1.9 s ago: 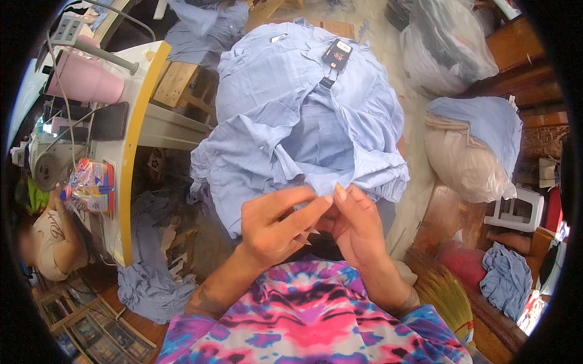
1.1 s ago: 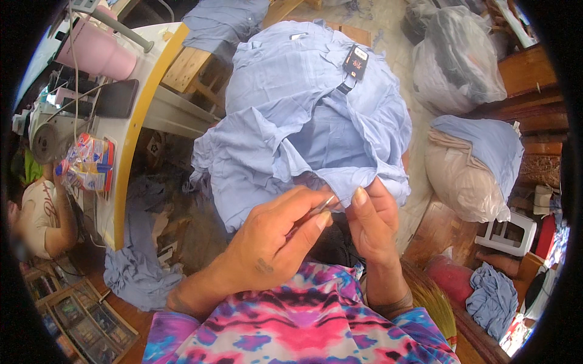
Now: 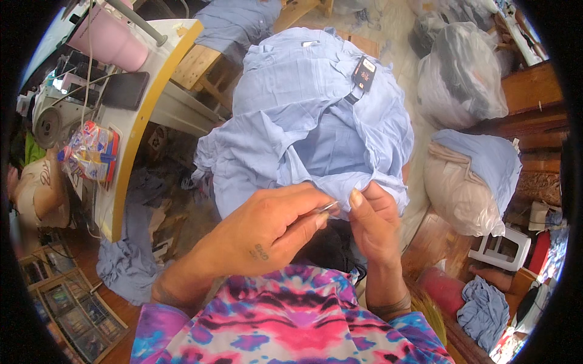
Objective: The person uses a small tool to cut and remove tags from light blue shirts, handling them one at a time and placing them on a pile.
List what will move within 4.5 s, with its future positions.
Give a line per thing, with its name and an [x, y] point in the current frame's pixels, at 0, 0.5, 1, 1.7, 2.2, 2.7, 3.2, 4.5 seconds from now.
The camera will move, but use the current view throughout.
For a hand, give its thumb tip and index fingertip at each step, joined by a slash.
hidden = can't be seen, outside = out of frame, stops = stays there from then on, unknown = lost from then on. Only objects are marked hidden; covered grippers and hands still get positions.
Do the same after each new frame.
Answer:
light blue shirt: [302, 157] [297, 151] [302, 151] [306, 147] [308, 150] [306, 150] [304, 150] [299, 143]
red-handled metal thread snips: [319, 210] [315, 206] [303, 211] [304, 203] [302, 205] [296, 206] [279, 196] [270, 162]
left hand: [323, 219]/[331, 209] [324, 216]/[332, 203] [320, 202]/[324, 191] [323, 206]/[324, 198] [319, 212]/[319, 207] [313, 215]/[314, 212] [308, 210]/[310, 198] [298, 176]/[296, 177]
right hand: [354, 191]/[338, 190] [353, 196]/[343, 182] [347, 192]/[339, 181] [354, 188]/[341, 171] [352, 192]/[336, 179] [340, 195]/[327, 186] [331, 190]/[324, 184] [315, 193]/[333, 174]

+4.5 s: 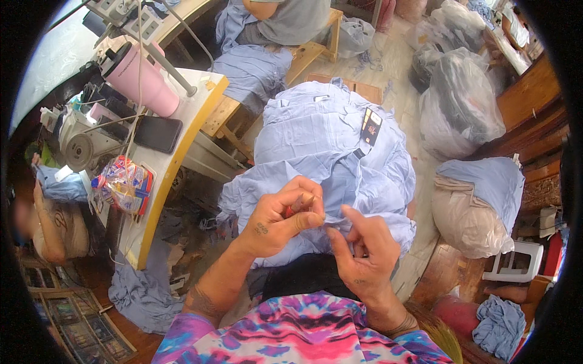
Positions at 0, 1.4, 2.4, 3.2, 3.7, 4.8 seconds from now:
red-handled metal thread snips: [296, 207] [303, 233] [296, 232] [295, 221] [305, 234] [280, 224]
left hand: [319, 217]/[317, 218] [310, 248]/[308, 218] [310, 235]/[310, 211] [316, 227]/[317, 219] [307, 235]/[312, 227] [314, 225]/[306, 213]
right hand: [332, 231]/[345, 214] [323, 220]/[328, 211] [320, 223]/[322, 216] [334, 229]/[336, 220] [332, 233]/[328, 222] [349, 225]/[350, 217]

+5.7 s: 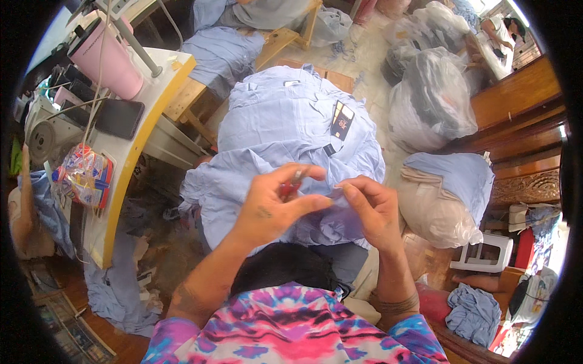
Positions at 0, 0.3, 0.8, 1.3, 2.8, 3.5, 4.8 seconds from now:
light blue shirt: [291, 187] [288, 194] [281, 197] [283, 197] [304, 202] [308, 195] [286, 191]
red-handled metal thread snips: [291, 187] [312, 172] [223, 195] [277, 198] [309, 184] [306, 207] [313, 217]
left hand: [321, 194]/[318, 184] [336, 178]/[329, 179] [247, 190]/[244, 189] [294, 198]/[293, 188] [325, 194]/[320, 196] [309, 209]/[322, 197] [320, 228]/[321, 198]
right hand: [346, 190]/[339, 190] [346, 187]/[345, 189] [342, 192]/[344, 174] [314, 199]/[316, 189] [332, 209]/[324, 206] [330, 212]/[325, 204] [345, 203]/[333, 195]

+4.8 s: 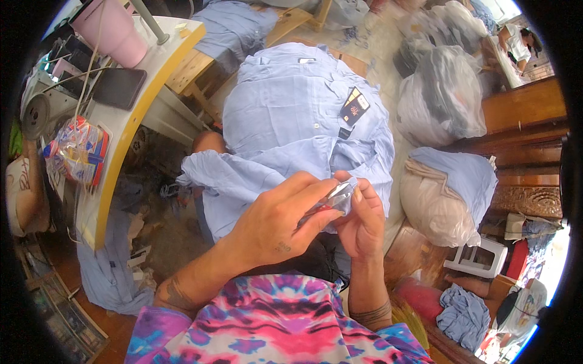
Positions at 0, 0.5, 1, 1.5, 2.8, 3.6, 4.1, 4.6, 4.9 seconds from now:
light blue shirt: [296, 173] [295, 172] [297, 170] [298, 172] [305, 171] [306, 175] [307, 174] stops
red-handled metal thread snips: [325, 203] [322, 203] [320, 192] [311, 188] [295, 184] [294, 187] [278, 189] [286, 171] [285, 170]
left hand: [332, 216]/[336, 183] [329, 217]/[332, 186] [323, 212]/[326, 180] [314, 200]/[315, 181] [304, 191]/[303, 182] [291, 187]/[303, 189] [291, 194]/[291, 179] [283, 179]/[291, 177] [284, 176]/[292, 175]
right hand: [358, 191]/[347, 181] [353, 190]/[342, 180] [345, 188]/[334, 180] [338, 191]/[327, 181] [324, 185]/[319, 176] [320, 183]/[317, 178] [314, 183]/[309, 176] [310, 178]/[306, 174] [310, 176]/[307, 170]

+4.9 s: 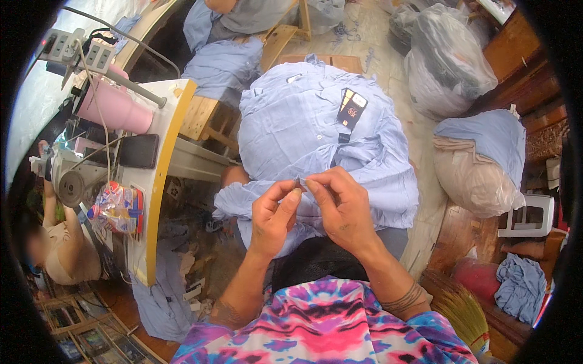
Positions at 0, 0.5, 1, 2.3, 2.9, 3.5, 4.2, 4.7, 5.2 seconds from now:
light blue shirt: [315, 182] [314, 182] [314, 183] [312, 179] [308, 183] [308, 182] [320, 190] [318, 194] [293, 169]
red-handled metal thread snips: [294, 187] [285, 197] [286, 189] [288, 186] [223, 186] [280, 175] [296, 191] [359, 161] [289, 128]
left hand: [293, 193]/[303, 190] [296, 197]/[294, 183] [289, 191]/[294, 184] [289, 193]/[293, 192] [232, 189]/[241, 188] [303, 172]/[302, 169] [317, 190]/[316, 184] [369, 161]/[362, 153] [318, 127]/[308, 122]
right hand: [315, 187]/[312, 183] [314, 187]/[310, 180] [310, 187]/[305, 180] [303, 182]/[295, 180] [305, 191]/[303, 187] [313, 171]/[307, 164] [371, 173]/[379, 151] [407, 118]/[412, 118] [338, 68]/[345, 58]

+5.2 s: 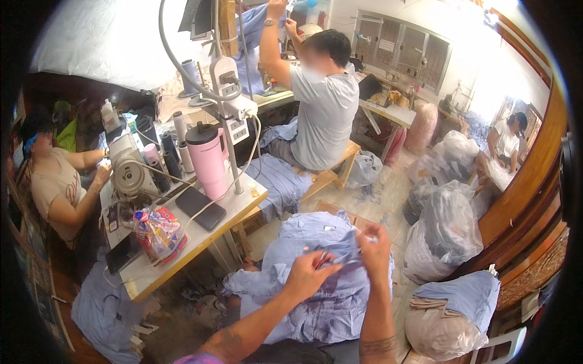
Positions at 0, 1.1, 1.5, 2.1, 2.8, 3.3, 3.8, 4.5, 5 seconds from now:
light blue shirt: [310, 287] [306, 293] [326, 286] [316, 287] stops
red-handled metal thread snips: [321, 261] [230, 277] [274, 296] [309, 313] stops
left hand: [340, 268]/[334, 262] [242, 278]/[238, 276] [288, 296]/[288, 291] [312, 317]/[316, 315] [314, 317]/[317, 316] [313, 317]/[316, 317] stops
right hand: [365, 235]/[372, 229] [328, 306]/[324, 306] [328, 308]/[323, 306] [329, 306]/[321, 309] [328, 306]/[319, 315] [327, 306]/[318, 315] [323, 307]/[315, 313] [325, 307]/[318, 312] [327, 307]/[320, 311]

